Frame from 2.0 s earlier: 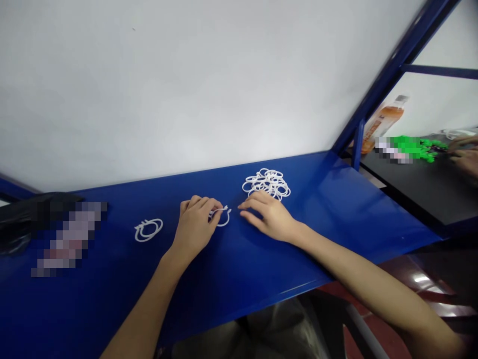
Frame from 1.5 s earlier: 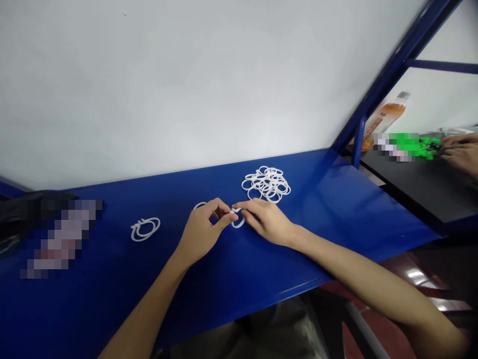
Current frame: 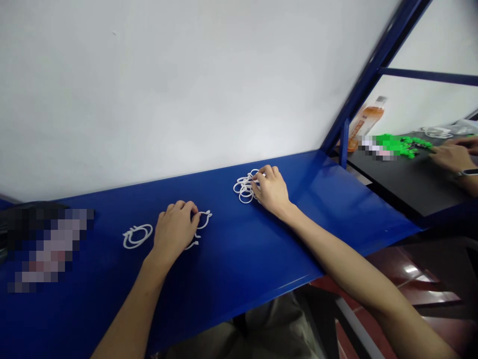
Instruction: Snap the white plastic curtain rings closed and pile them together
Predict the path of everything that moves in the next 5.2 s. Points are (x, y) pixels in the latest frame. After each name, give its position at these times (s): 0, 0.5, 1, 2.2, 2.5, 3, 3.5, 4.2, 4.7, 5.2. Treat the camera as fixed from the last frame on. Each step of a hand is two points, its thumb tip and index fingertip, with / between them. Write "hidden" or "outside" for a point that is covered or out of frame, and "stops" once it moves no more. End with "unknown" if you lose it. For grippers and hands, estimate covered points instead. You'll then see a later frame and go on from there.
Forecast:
white plastic curtain ring: (201, 219) (227, 216) (236, 229) (221, 218) hidden hidden hidden hidden hidden hidden
white plastic curtain ring: (192, 241) (192, 241) (192, 241) (192, 241) (192, 241) (201, 230) (222, 215) (227, 217) (231, 227) (234, 191)
left hand: (199, 212)/(196, 214) (218, 213)/(213, 220) (232, 218)/(228, 220) (218, 205)/(215, 211) (197, 217)/(204, 204) (199, 220)/(201, 223) (215, 214)/(210, 219) (226, 212)/(226, 213) (226, 218)/(228, 223) (216, 209)/(221, 202)
right hand: (254, 181)/(254, 180) (230, 213)/(235, 215) (230, 223)/(231, 226) (230, 225)/(226, 224) (242, 195)/(241, 197) (247, 188)/(247, 186) (226, 224)/(237, 225) (230, 215)/(232, 208) (232, 222)/(236, 227) (244, 195)/(243, 196)

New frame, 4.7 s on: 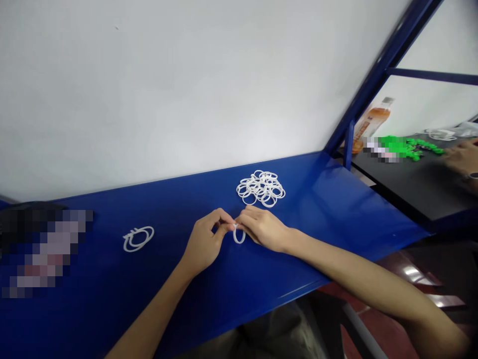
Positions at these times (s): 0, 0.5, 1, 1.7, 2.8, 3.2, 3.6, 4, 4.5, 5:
white plastic curtain ring: (239, 233) (242, 196) hidden hidden hidden hidden hidden hidden hidden hidden
white plastic curtain ring: (142, 235) (142, 235) (144, 235) (219, 214) (234, 222) (262, 192) hidden hidden hidden hidden
white plastic curtain ring: (135, 240) (135, 240) (138, 242) (216, 219) (209, 224) (208, 222) (209, 219) (213, 225) (232, 226) (233, 240)
left hand: (230, 221)/(232, 227) (220, 212)/(225, 205) (152, 232)/(140, 223) (224, 220)/(221, 200) (221, 220)/(220, 216) (216, 225)/(210, 208) (215, 223)/(213, 209) (223, 228)/(218, 210) (229, 227)/(229, 213) (221, 229)/(226, 228)
right hand: (237, 226)/(240, 230) (249, 198)/(248, 198) (264, 175)/(260, 179) (225, 210)/(223, 205) (235, 215)/(230, 215) (260, 192)/(257, 193) (258, 195)/(258, 195) (253, 195)/(253, 195) (232, 220)/(231, 222) (230, 235)/(238, 237)

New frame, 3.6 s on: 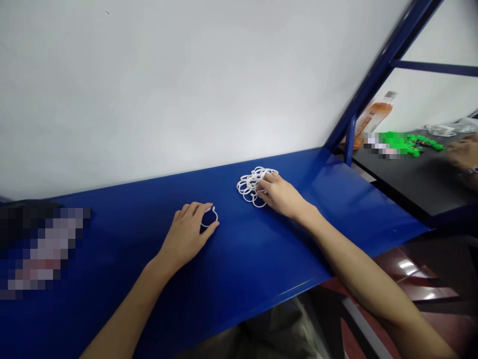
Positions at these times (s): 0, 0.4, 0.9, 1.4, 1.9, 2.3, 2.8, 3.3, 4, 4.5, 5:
white plastic curtain ring: (209, 216) (213, 223) (232, 223) (233, 237) (238, 228) (255, 188) hidden hidden hidden hidden hidden
pile of white curtain rings: (258, 185) (258, 185) (258, 185) (258, 185) (258, 185) (258, 185) (257, 188) (256, 189) (262, 191) stops
left hand: (215, 220)/(213, 206) (223, 225)/(217, 207) (230, 225)/(230, 210) (222, 226)/(226, 225) (227, 223)/(226, 222) (215, 219)/(216, 216) (216, 221)/(217, 216) (216, 221)/(217, 216) (217, 222)/(217, 216) (217, 221)/(217, 217) (226, 223)/(221, 211)
right hand: (258, 192)/(258, 192) (253, 192)/(253, 191) (232, 217)/(232, 219) (231, 232)/(238, 234) (237, 220)/(235, 223) (263, 190)/(251, 192) (258, 183)/(254, 175) (246, 195)/(249, 174) (243, 201)/(249, 177) (240, 204)/(241, 178) (250, 188)/(255, 173)

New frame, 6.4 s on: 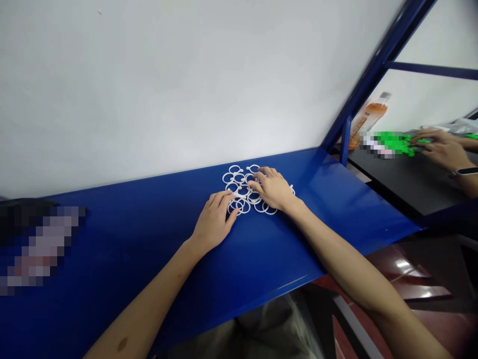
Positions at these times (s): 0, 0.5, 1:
right hand: (248, 179)/(253, 177) (263, 163)/(262, 168) (274, 155)/(268, 169)

